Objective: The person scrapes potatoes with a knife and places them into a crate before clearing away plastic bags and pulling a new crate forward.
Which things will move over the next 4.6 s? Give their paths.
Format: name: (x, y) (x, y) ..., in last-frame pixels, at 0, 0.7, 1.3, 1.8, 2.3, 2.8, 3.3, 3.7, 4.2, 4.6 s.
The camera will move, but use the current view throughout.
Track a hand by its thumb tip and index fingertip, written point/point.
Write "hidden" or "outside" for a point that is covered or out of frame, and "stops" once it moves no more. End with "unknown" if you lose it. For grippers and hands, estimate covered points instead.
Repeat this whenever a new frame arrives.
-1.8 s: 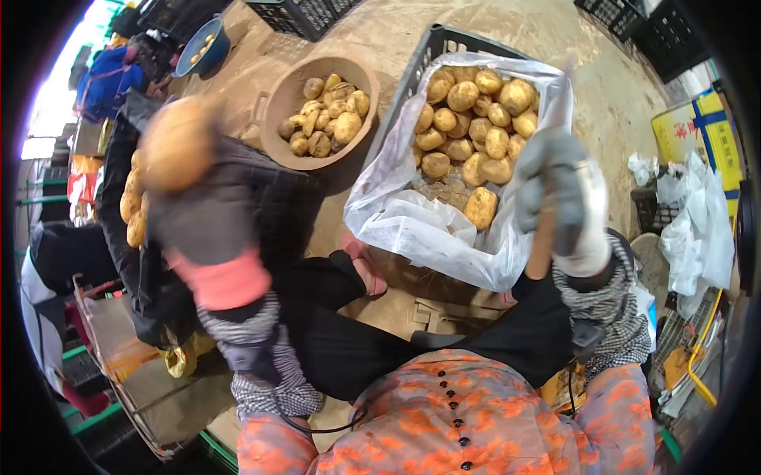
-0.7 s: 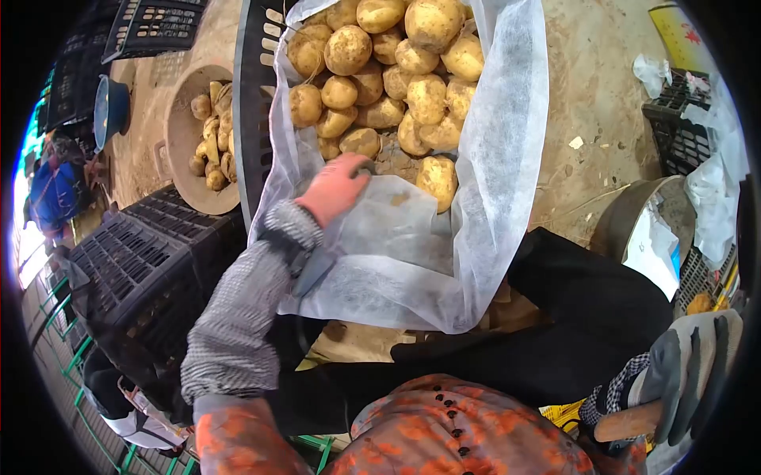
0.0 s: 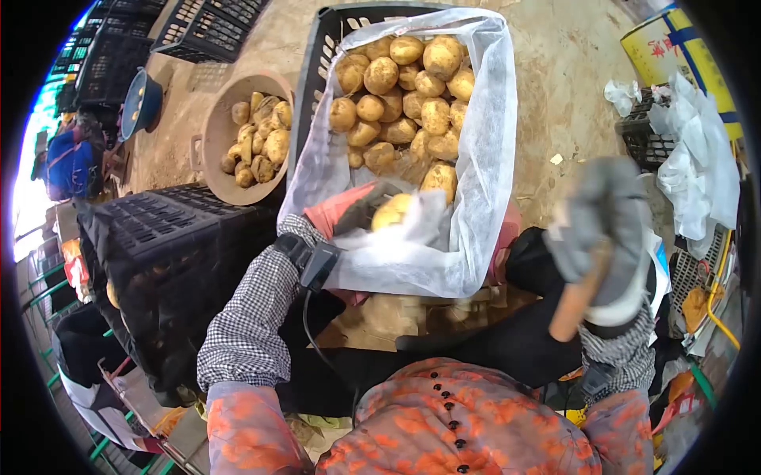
wooden-handled knife: (591, 271) (447, 227) (382, 196) (375, 191) (381, 196) (376, 217) (395, 201) (405, 191) (393, 198) (391, 189)
large dirt-speckled yellow potato: (394, 214) (341, 222) (315, 218) (316, 221) (334, 221) (340, 217) (327, 223) (330, 229) (343, 219) (327, 211)
left hand: (391, 223)/(408, 201) (276, 223)/(337, 187) (333, 267)/(302, 169) (337, 270)/(301, 175) (345, 265)/(326, 186) (358, 264)/(329, 179) (333, 271)/(310, 175) (282, 213)/(324, 183) (359, 245)/(313, 179) (265, 209)/(345, 184)
right hand: (617, 188)/(596, 196) (452, 239)/(424, 244) (387, 205)/(394, 231) (378, 206)/(387, 224) (391, 235)/(387, 215) (391, 253)/(390, 238) (394, 212)/(395, 236) (405, 209)/(395, 212) (368, 226)/(382, 210) (393, 203)/(396, 212)

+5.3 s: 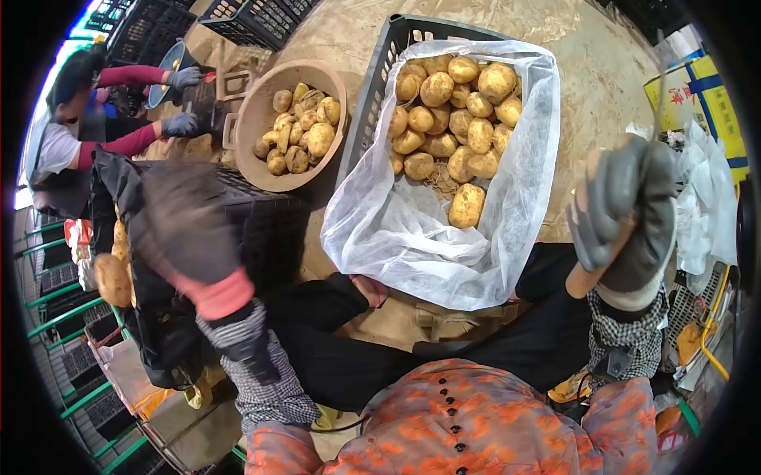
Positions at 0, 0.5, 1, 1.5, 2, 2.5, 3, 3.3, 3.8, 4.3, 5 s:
wooden-handled knife: (642, 184) (670, 176) (624, 212) (474, 184) (450, 173) (448, 196) (453, 182) (480, 171) (466, 179) (484, 169) (515, 173)
round yellow potato: hidden hidden (438, 175) (424, 177) (420, 174) (424, 196) (418, 200) (429, 180) (423, 189) (434, 189) (173, 392)
left hand: (149, 219)/(163, 167) (430, 181)/(427, 152) (444, 169)/(439, 161) (442, 230)/(404, 137) (430, 217)/(394, 130) (432, 229)/(409, 146) (425, 213)/(415, 158) (419, 205)/(407, 143) (440, 227)/(398, 138) (437, 225)/(409, 142) (188, 419)/(160, 379)
right hand: (663, 142)/(628, 203) (699, 139)/(679, 180) (640, 147)/(602, 174) (481, 207)/(471, 216) (463, 189)/(456, 202) (442, 228)/(451, 234) (449, 211)/(451, 228) (476, 183)/(464, 185) (464, 196)/(459, 210) (479, 178)/(473, 189) (517, 142)/(508, 156)

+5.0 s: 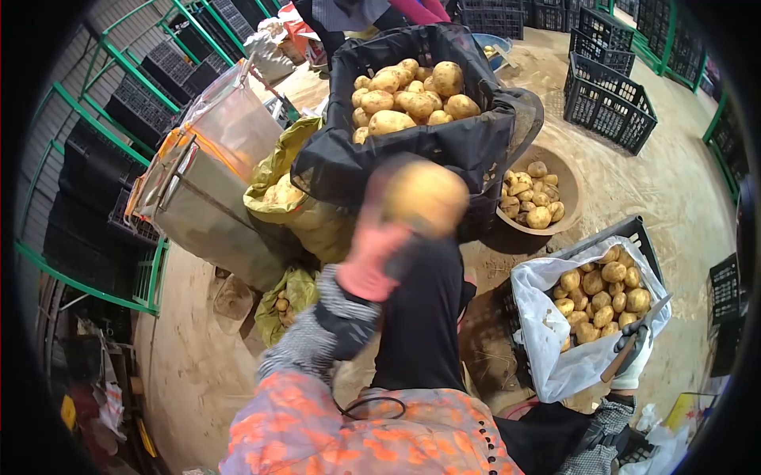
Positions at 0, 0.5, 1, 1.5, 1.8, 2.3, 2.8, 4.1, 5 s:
wooden-handled knife: (631, 336) (647, 449) (546, 468) (474, 464) hidden hidden hidden hidden hidden
black potato crate with white liner: (589, 306) (589, 306) (589, 306) (595, 309) (598, 312) (629, 336) (629, 336) (612, 305) (607, 297)
crumpled white liner bag: hidden hidden hidden hidden hidden (648, 474) (644, 434) (655, 389) (673, 355)
left hand: (408, 225)/(411, 175) (294, 195)/(302, 189) unknown
right hand: (645, 324)/(635, 327) (657, 443)/(651, 440) unknown

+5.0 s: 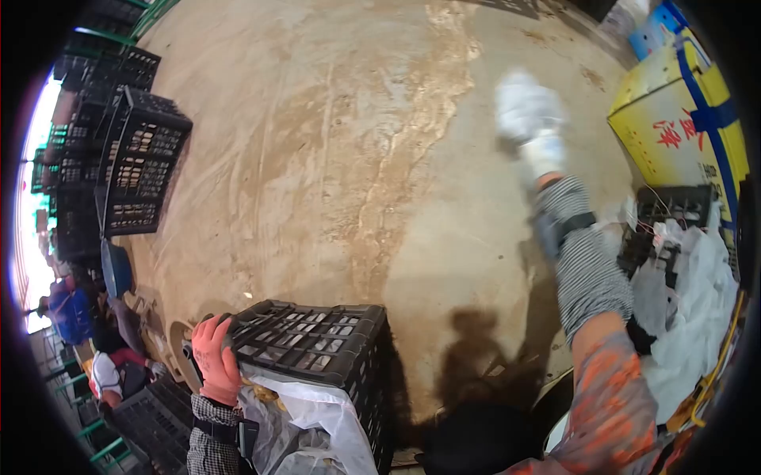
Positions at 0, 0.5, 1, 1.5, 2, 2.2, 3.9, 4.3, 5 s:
black potato crate with white liner: (303, 392) (292, 381) (286, 385) (285, 381) (302, 383) (296, 389) (273, 453) (284, 413) (305, 402)
crumpled white liner bag: (527, 109) (496, 68) (217, 208) (347, 150) (399, 272) (410, 181) (307, 330) (361, 238) (447, 282)
left hand: (234, 348)/(227, 321) (242, 353)/(232, 317) (242, 355)/(231, 316) (241, 354)/(229, 315) (239, 349)/(225, 314) (238, 348)/(231, 321) outside (265, 460)/(260, 428) (271, 375)/(272, 355)
right hand: (529, 133)/(527, 125) (491, 84)/(512, 72) (242, 191)/(221, 192) (338, 133)/(325, 107) (386, 252)/(383, 239) (409, 195)/(408, 167) (302, 309)/(294, 315) (391, 253)/(380, 236) (481, 306)/(488, 281)

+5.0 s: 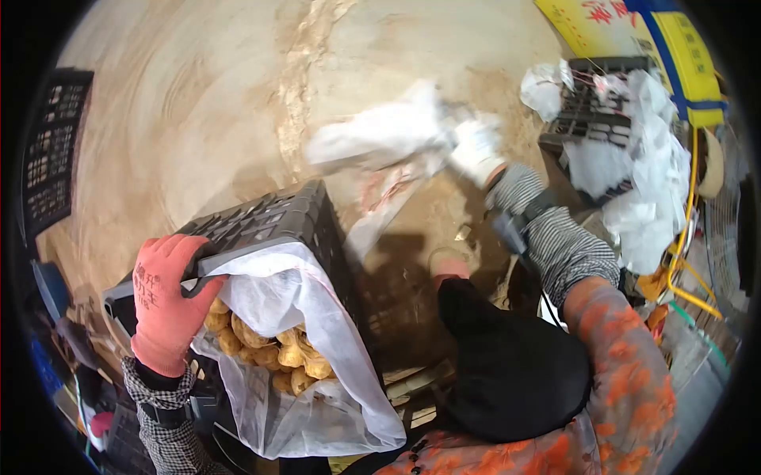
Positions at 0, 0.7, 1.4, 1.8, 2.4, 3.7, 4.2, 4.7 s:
black potato crate with white liner: (264, 321) (303, 346) (301, 348) (277, 340) (275, 346) (306, 390) (274, 385) (291, 396)
crumpled white liner bag: (386, 148) (485, 71) (521, 141) (486, 266) (393, 204) (331, 278) (310, 163) (366, 337)
left hand: (208, 282)/(201, 244) (219, 283)/(211, 250) (335, 460)/(313, 445) (353, 443)/(334, 426) (347, 438)/(332, 428) outside outside outside/(307, 468)
right hand: (434, 155)/(435, 130) (523, 146)/(537, 118) (522, 192)/(527, 178) (496, 301)/(504, 282) (448, 256)/(441, 236) (381, 266)/(363, 267) (344, 238)/(343, 203) (388, 340)/(369, 338)

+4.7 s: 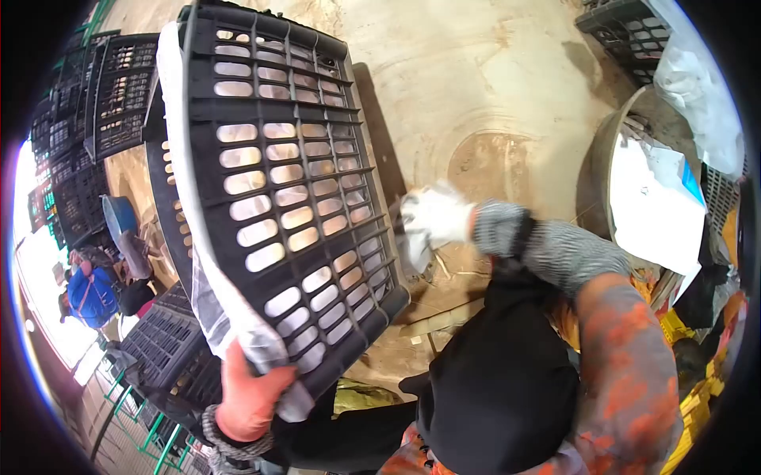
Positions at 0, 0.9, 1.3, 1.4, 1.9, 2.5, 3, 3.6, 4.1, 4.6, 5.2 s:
black potato crate with white liner: (276, 208) (317, 194) (318, 202) (314, 203) (310, 198) (316, 200) (306, 208) (317, 195) (317, 195) (320, 203) (310, 205)
crumpled white liner bag: (413, 235) (568, 179) (575, 184) (569, 192) (564, 191) (577, 220) (579, 215) (579, 215) (579, 215) (575, 208) (578, 198)
left hand: (297, 374)/(266, 320) (383, 355)/(388, 325) (384, 353)/(388, 325) (383, 350)/(386, 323) (383, 344)/(383, 320) (381, 346)/(384, 320) (385, 351)/(387, 321) (339, 222)/(345, 204) (322, 278)/(322, 255) (419, 357)/(386, 308) (420, 359)/(393, 313)
right hand: (426, 220)/(403, 213) (568, 235)/(575, 215) (588, 234)/(586, 238) (583, 248)/(583, 242) (578, 269)/(593, 248) (589, 291)/(617, 271) (500, 235)/(500, 234) (561, 267)/(556, 258) (547, 270)/(543, 259) (573, 273)/(575, 257) (490, 237)/(490, 238)

